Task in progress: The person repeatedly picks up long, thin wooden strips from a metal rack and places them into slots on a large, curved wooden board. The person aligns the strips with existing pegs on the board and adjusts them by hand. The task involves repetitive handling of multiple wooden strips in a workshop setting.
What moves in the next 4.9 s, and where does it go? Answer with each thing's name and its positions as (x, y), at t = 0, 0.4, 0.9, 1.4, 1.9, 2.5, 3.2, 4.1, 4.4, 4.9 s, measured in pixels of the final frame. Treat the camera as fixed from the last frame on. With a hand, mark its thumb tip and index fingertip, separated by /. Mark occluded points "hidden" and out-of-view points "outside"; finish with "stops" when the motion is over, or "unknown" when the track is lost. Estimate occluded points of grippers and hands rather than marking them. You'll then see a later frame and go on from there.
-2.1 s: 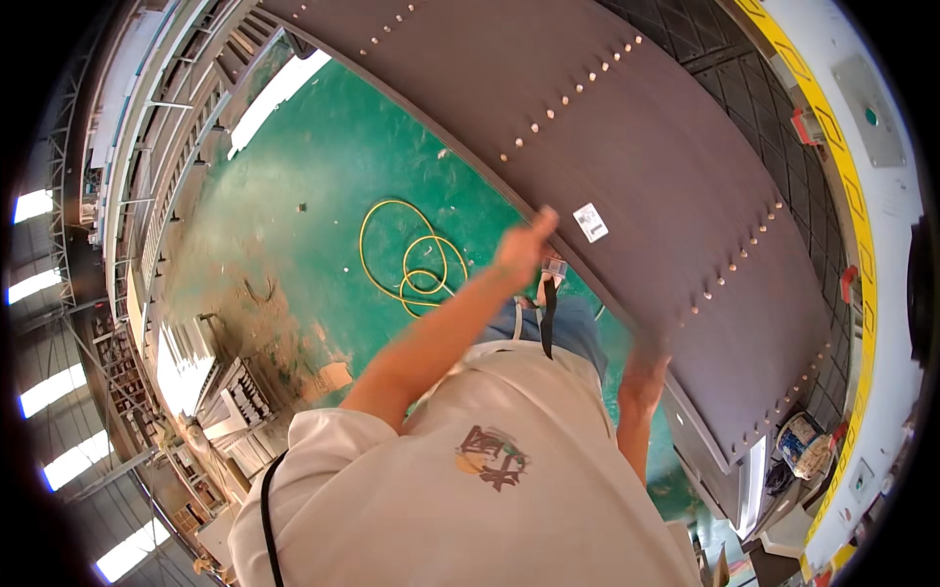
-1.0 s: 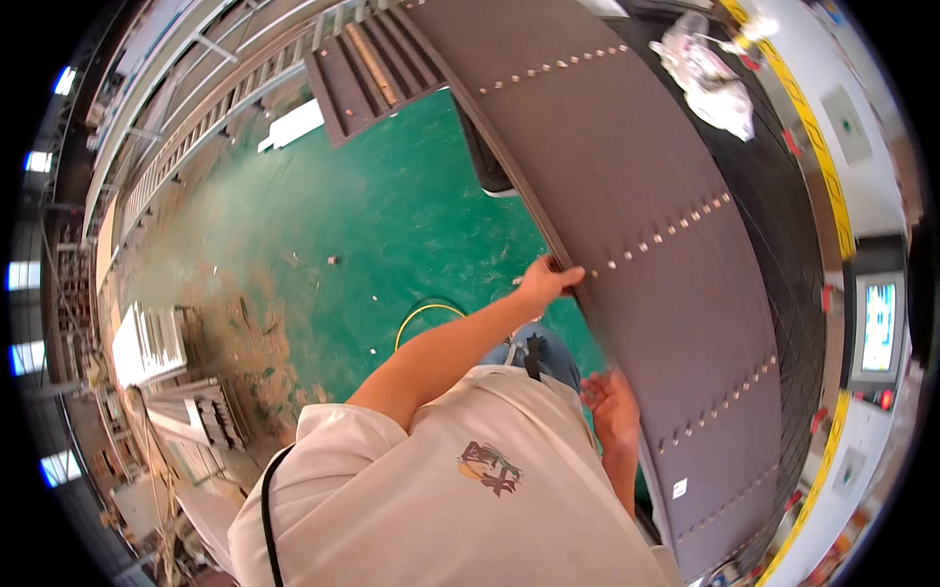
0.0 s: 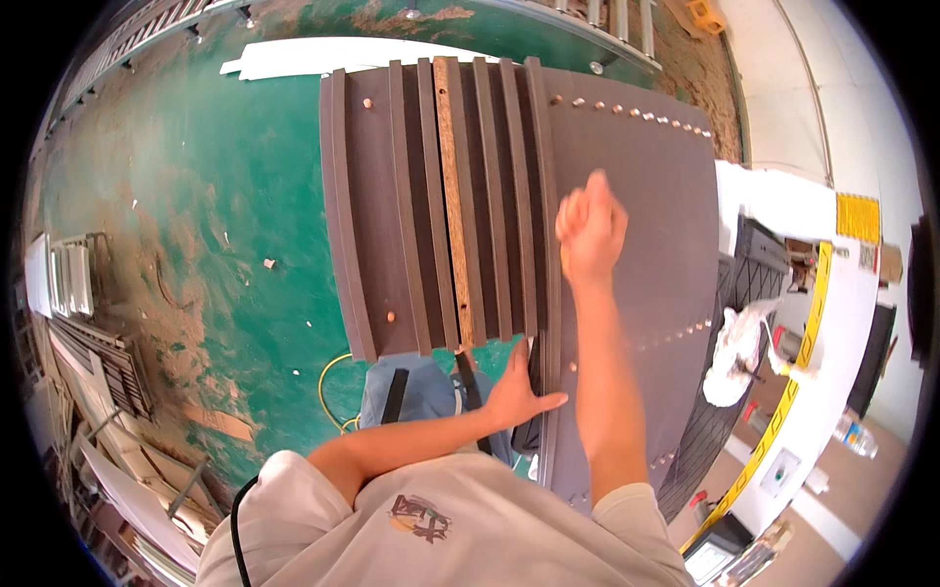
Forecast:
left hand: (562, 399)/(520, 341) (553, 388)/(526, 387) (412, 288)/(444, 302) (347, 174)/(347, 168) (340, 176)/(345, 177) (302, 281)/(311, 277) (533, 414)/(577, 401) (529, 522)/(558, 526) (534, 521)/(560, 524) (527, 511)/(551, 510)
right hand: (600, 179)/(592, 226) (572, 20)/(573, 63) (579, 2)/(580, 37) (551, 34)/(558, 74) (604, 233)/(594, 273) (562, 355)/(546, 371) (570, 516)/(556, 510) outside (545, 585)/(537, 580) outside

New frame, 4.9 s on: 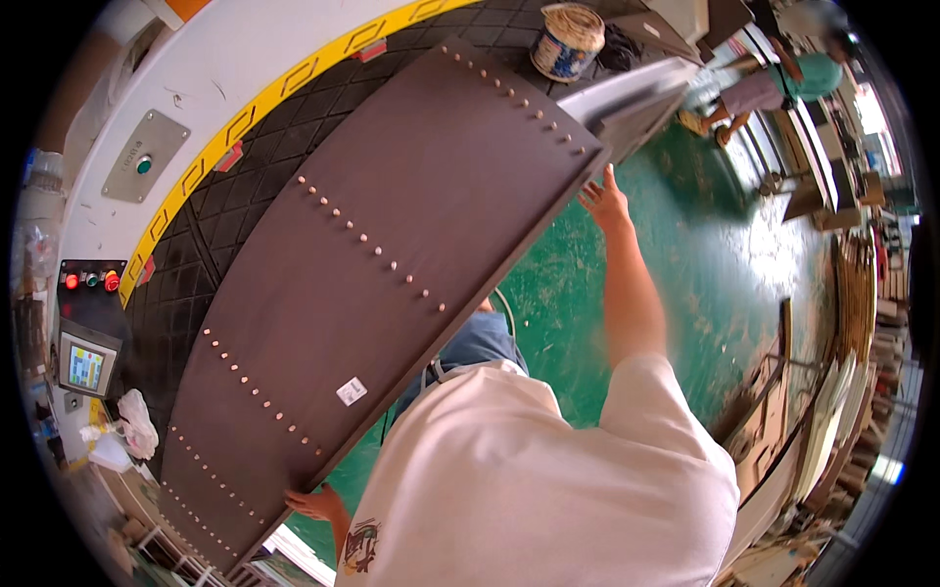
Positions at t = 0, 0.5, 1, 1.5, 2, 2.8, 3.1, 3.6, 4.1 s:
left hand: (315, 482)/(284, 489) (310, 456)/(316, 438) (343, 453)/(357, 438) (419, 554)/(426, 548) (414, 552)/(417, 549) (581, 559)/(587, 558) (606, 546)/(603, 538) (637, 522)/(635, 519) (597, 582)/(595, 579)
right hand: (609, 165)/(596, 176) (594, 154)/(585, 153) (549, 146)/(539, 138) (224, 370)/(224, 366) (326, 538)/(329, 537) (434, 555)/(433, 552) (477, 566)/(472, 565) (575, 584)/(572, 581) (495, 576)/(496, 575)

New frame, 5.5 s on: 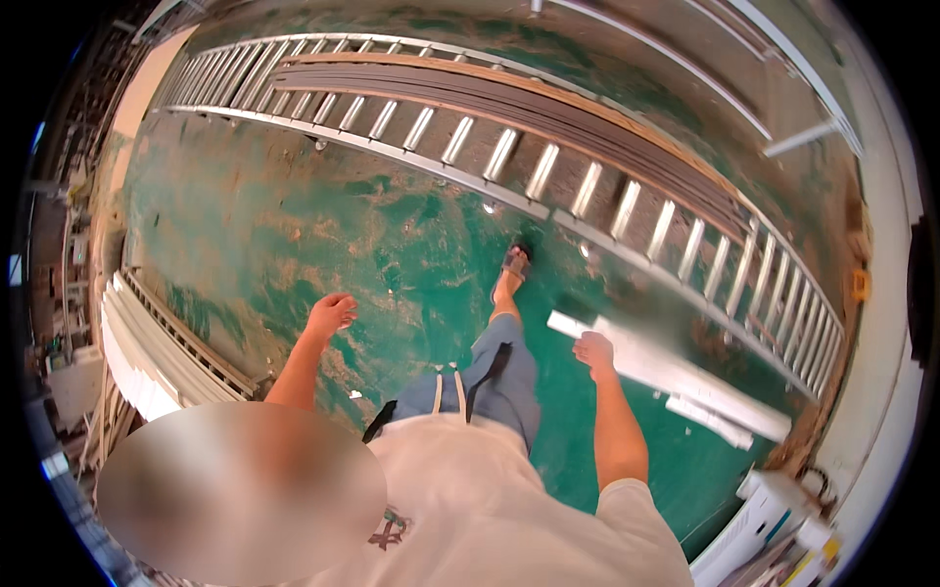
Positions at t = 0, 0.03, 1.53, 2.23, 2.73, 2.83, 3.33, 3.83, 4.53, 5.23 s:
long thin brown wooden strip: (536, 126) (536, 126) (479, 72) (607, 148) (598, 511) (594, 535) outside outside outside outside
left hand: (348, 300)/(353, 298) (355, 285)/(359, 286) (413, 32)/(420, 34) (547, 6)/(574, 21) (658, 539)/(661, 534) (646, 579)/(655, 575) outside outside outside outside
right hand: (587, 337)/(582, 338) (586, 320)/(583, 321) (683, 151)/(673, 147) (699, 547)/(715, 524) outside outside outside outside outside outside

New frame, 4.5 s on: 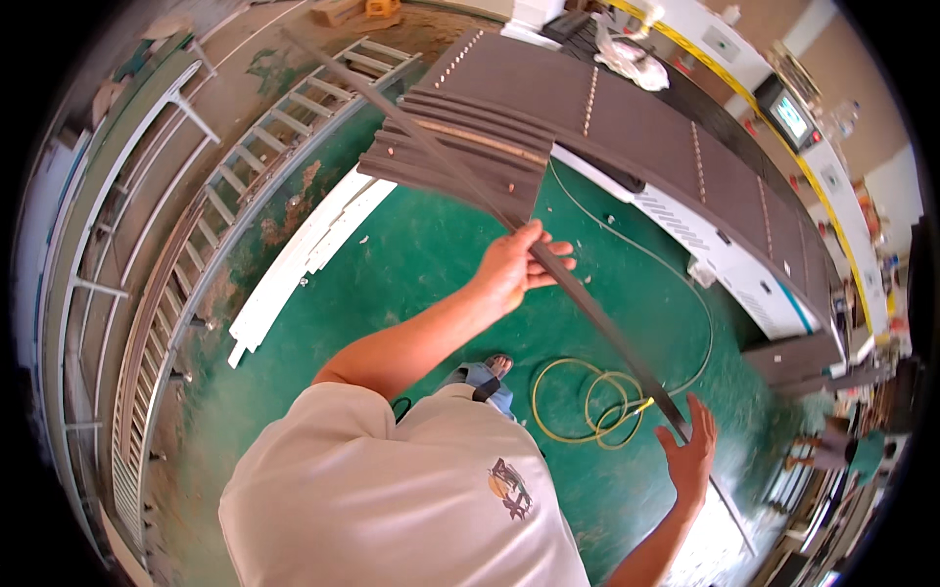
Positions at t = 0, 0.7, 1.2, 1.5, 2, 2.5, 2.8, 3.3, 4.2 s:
long thin brown wooden strip: (576, 291) (661, 141) (669, 120) (671, 118) (672, 120) (669, 124) (667, 132) (667, 140) (663, 164)
left hand: (532, 223)/(544, 239) (633, 85)/(634, 94) (610, 73)/(608, 79) (619, 79)/(618, 85) (616, 85)/(615, 91) (614, 92)/(614, 98) (610, 101)/(609, 106) (608, 111)/(602, 116) (538, 106)/(516, 116)
right hand: (672, 429)/(694, 404) (789, 271)/(782, 271) (802, 213)/(796, 216) (801, 192)/(799, 201) (797, 181)/(798, 191) (795, 190)/(792, 192) (792, 199)/(790, 199) (791, 208)/(789, 204) (772, 231)/(770, 225)

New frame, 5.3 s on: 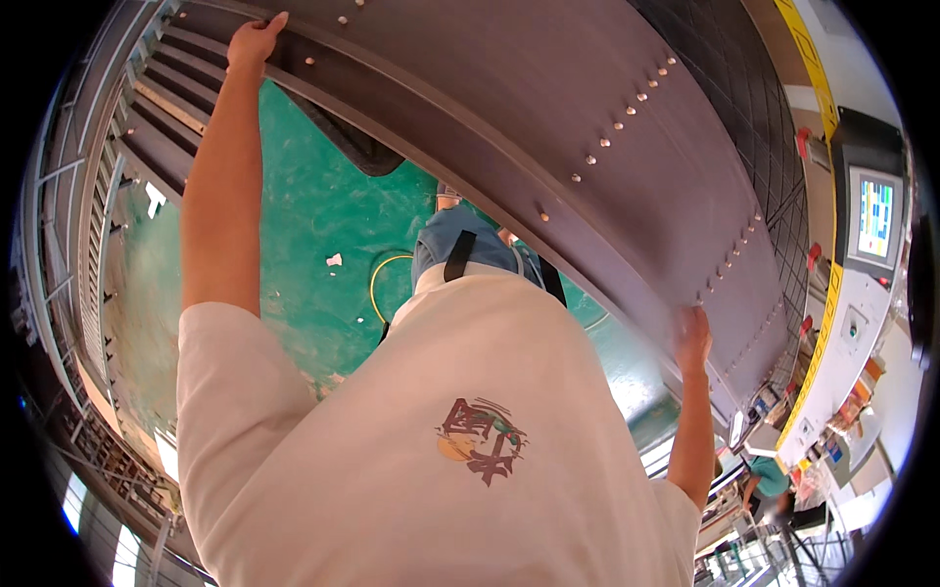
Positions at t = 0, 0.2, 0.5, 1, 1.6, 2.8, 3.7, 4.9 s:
long thin brown wooden strip: (536, 173) (539, 176) (538, 178) (548, 189) (571, 219) (574, 225) (568, 219) (481, 115)
left hand: (283, 17)/(261, 24) (283, 17)/(260, 23) (280, 18)/(256, 28) (279, 20)/(258, 30) (268, 19)/(260, 29) (274, 14)/(253, 25) (275, 20)/(257, 29) outside
right hand: (673, 318)/(680, 308) (671, 317)/(680, 309) (668, 314)/(677, 306) (662, 313)/(670, 305) (664, 330)/(668, 328) (694, 340)/(679, 344) (695, 336)/(684, 337) (388, 78)/(394, 86)

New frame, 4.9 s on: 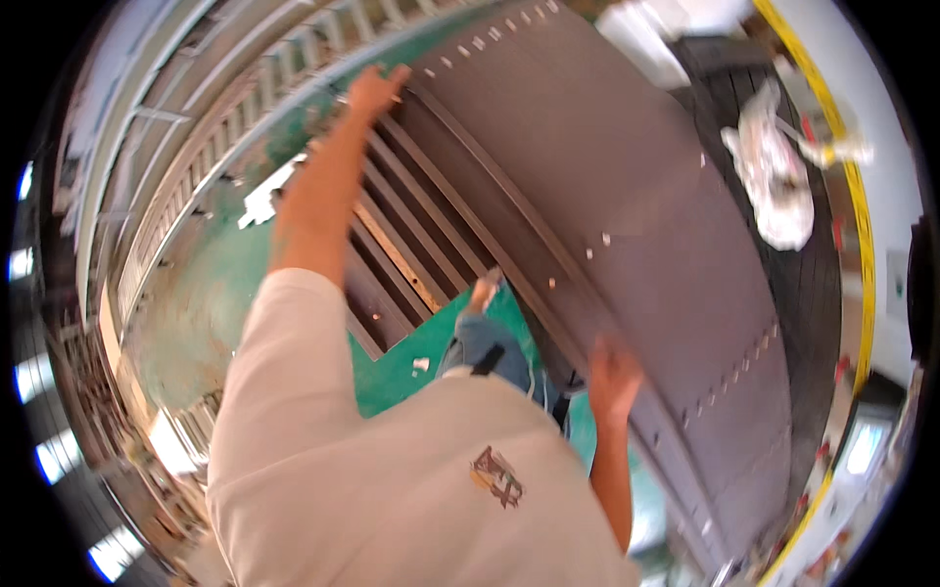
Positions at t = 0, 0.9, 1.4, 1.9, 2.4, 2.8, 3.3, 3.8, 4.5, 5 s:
long thin brown wooden strip: (656, 396) (654, 404) (673, 422) (678, 446) (690, 460) (702, 496) (708, 513) (718, 538) stops
left hand: (419, 73)/(396, 72) (411, 66)/(397, 78) (662, 404)/(675, 390) (682, 473)/(692, 468) (700, 502)/(708, 497) (702, 508)/(709, 503) (712, 542)/(721, 537) stops
right hand: (602, 341)/(601, 344) (622, 354)/(609, 363) (678, 424)/(660, 429) (699, 506)/(688, 504) (708, 503)/(693, 503) (707, 524)/(696, 522) (721, 542)/(709, 543) (718, 539)/(708, 539) (714, 539)/(712, 535) (716, 543)/(708, 542)

